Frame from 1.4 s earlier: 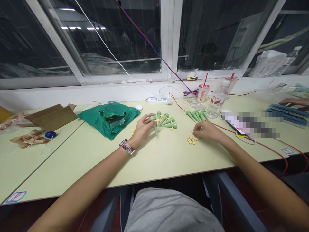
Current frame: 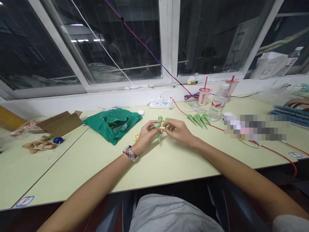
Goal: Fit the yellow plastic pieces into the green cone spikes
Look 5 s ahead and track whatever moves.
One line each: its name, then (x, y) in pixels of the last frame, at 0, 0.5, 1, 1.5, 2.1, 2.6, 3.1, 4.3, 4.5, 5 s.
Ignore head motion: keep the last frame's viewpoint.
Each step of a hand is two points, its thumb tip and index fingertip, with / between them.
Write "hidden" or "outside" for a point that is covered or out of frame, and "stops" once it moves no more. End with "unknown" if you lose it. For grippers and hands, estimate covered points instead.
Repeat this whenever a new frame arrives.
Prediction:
green cone spike: (158, 132) (159, 133) (159, 133) (160, 134) (159, 134) (161, 135) (159, 131) (166, 135) stops
small yellow plastic piece: (160, 129) (161, 129) (161, 129) (162, 131) (162, 131) hidden hidden (166, 139) stops
left hand: (162, 128)/(161, 122) (163, 129)/(160, 122) (162, 128)/(161, 122) (164, 130)/(162, 123) (164, 130)/(163, 125) (165, 130)/(164, 126) (166, 129)/(163, 123) (158, 136)/(162, 136) (157, 136)/(161, 135) (155, 134)/(159, 132)
right hand: (164, 129)/(163, 130) (165, 126)/(167, 134) (163, 129)/(166, 130) (165, 128)/(167, 134) (164, 131)/(166, 133) (164, 129)/(168, 134) (164, 129)/(166, 137) (170, 139)/(170, 135) (171, 138)/(171, 135) (172, 139)/(173, 136)

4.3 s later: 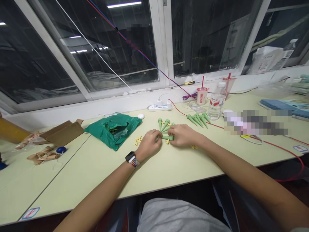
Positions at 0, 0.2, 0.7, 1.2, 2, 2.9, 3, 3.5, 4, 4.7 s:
green cone spike: (192, 120) (192, 120) (192, 120) (192, 120) (192, 120) (189, 119) (186, 117) (142, 122) (141, 125) (139, 129)
left hand: (159, 139)/(162, 139) (158, 139)/(162, 138) (156, 137)/(160, 135) (157, 138)/(161, 137) (155, 136)/(158, 135) (155, 134)/(158, 133) (154, 130)/(156, 129) (145, 120)/(144, 121) unknown
right hand: (171, 141)/(171, 137) (172, 140)/(172, 138) (173, 142)/(174, 138) (173, 143)/(175, 138) (190, 124)/(192, 126) (195, 123)/(195, 125) (191, 121)/(191, 122) (148, 131)/(151, 133) (142, 151)/(139, 144) (153, 138)/(150, 138)

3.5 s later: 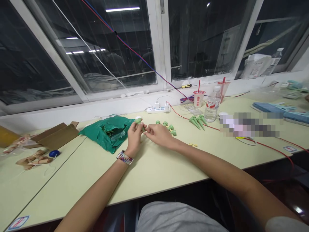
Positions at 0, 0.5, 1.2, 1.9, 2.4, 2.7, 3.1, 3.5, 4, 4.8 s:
green cone spike: (141, 124) (139, 127) (138, 131) (150, 130) (149, 132) (148, 130) (151, 132) stops
small yellow plastic piece: hidden hidden (147, 138) (152, 130) (151, 128) (151, 127) (153, 129) stops
right hand: (146, 133)/(149, 135) (140, 153)/(137, 146) (151, 139)/(148, 140) (154, 130)/(152, 131) (155, 129)/(151, 132) (154, 128)/(152, 127) (152, 127)/(155, 127) (150, 133)/(153, 130) (150, 132)/(153, 130) (152, 130)/(155, 128)

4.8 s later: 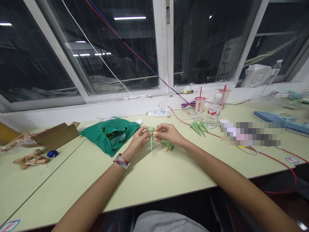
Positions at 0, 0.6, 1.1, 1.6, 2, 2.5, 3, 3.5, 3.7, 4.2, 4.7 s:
green cone spike: (152, 137) (151, 135) (151, 137) (154, 141) (156, 143) (156, 141) (157, 143) (158, 144) (158, 144) (155, 139) (156, 142)
small yellow plastic piece: (154, 134) (153, 133) (154, 134) (156, 137) (158, 139) (158, 137) (159, 140) (160, 142) (160, 140) (157, 137) (158, 139)
small yellow plastic piece: hidden (191, 151) (176, 131) (160, 136) (160, 139) (161, 137) (162, 139) (162, 141) (162, 139) (158, 136) (160, 138)
left hand: (152, 132)/(150, 130) (154, 133)/(150, 127) (155, 135)/(152, 130) (158, 137)/(156, 131) (161, 139)/(158, 134) (160, 138)/(157, 132) (162, 140)/(159, 134) (163, 141)/(161, 135) (161, 139)/(160, 134) (158, 137)/(156, 131) (160, 138)/(158, 133)
right hand: (154, 135)/(156, 133) (193, 149)/(193, 151) (176, 133)/(176, 133) (164, 137)/(162, 137) (160, 139)/(160, 140) (161, 138)/(162, 137) (162, 139)/(165, 142) (162, 137)/(166, 143) (167, 148)/(170, 147) (189, 157)/(190, 160) (190, 138)/(190, 140)

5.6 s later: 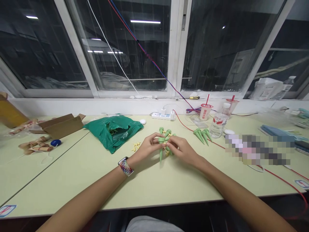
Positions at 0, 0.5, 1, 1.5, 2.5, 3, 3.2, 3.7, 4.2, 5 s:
green cone spike: (161, 147) (161, 148) (161, 148) (160, 148) (161, 154) (160, 153) stops
left hand: (167, 145)/(166, 139) (167, 144)/(165, 138) (167, 146)/(167, 140) (168, 145)/(167, 138) (158, 157)/(165, 150) (160, 159)/(158, 154) (160, 159)/(159, 154) (158, 157)/(160, 152) stops
right hand: (167, 143)/(170, 149) (167, 143)/(172, 150) (168, 145)/(171, 151) (168, 143)/(172, 152) (166, 157)/(165, 157) (166, 159)/(166, 159) (166, 158)/(168, 160) (174, 145)/(177, 150) (182, 139)/(185, 144) (194, 141)/(197, 146)

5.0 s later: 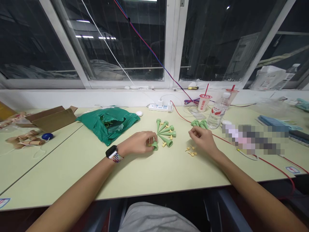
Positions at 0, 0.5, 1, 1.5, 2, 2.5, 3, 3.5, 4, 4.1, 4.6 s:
green cone spike: (195, 124) (195, 124) (195, 124) (195, 124) (194, 125) (181, 122) (135, 126) (125, 120) (126, 122) (128, 122) (142, 137)
small yellow plastic piece: hidden hidden hidden hidden hidden hidden hidden (140, 140) (143, 129) (145, 125) (152, 132)
left hand: (152, 148)/(156, 144) (151, 147)/(155, 144) (140, 134)/(142, 133) (135, 139)/(138, 138) (139, 139)/(139, 140) (140, 142)/(140, 141) (140, 124)/(137, 128) (128, 116)/(131, 112) (132, 120)/(133, 113) (133, 121)/(134, 114) (146, 134)/(151, 124)
right hand: (190, 132)/(193, 137) (191, 135)/(192, 138) (194, 147)/(193, 146) (190, 141)/(191, 143) (197, 128)/(196, 127) (185, 125)/(184, 119) (139, 130)/(142, 130) (145, 143)/(141, 143) (145, 131)/(141, 130) (145, 127)/(143, 126) (153, 133)/(152, 133)

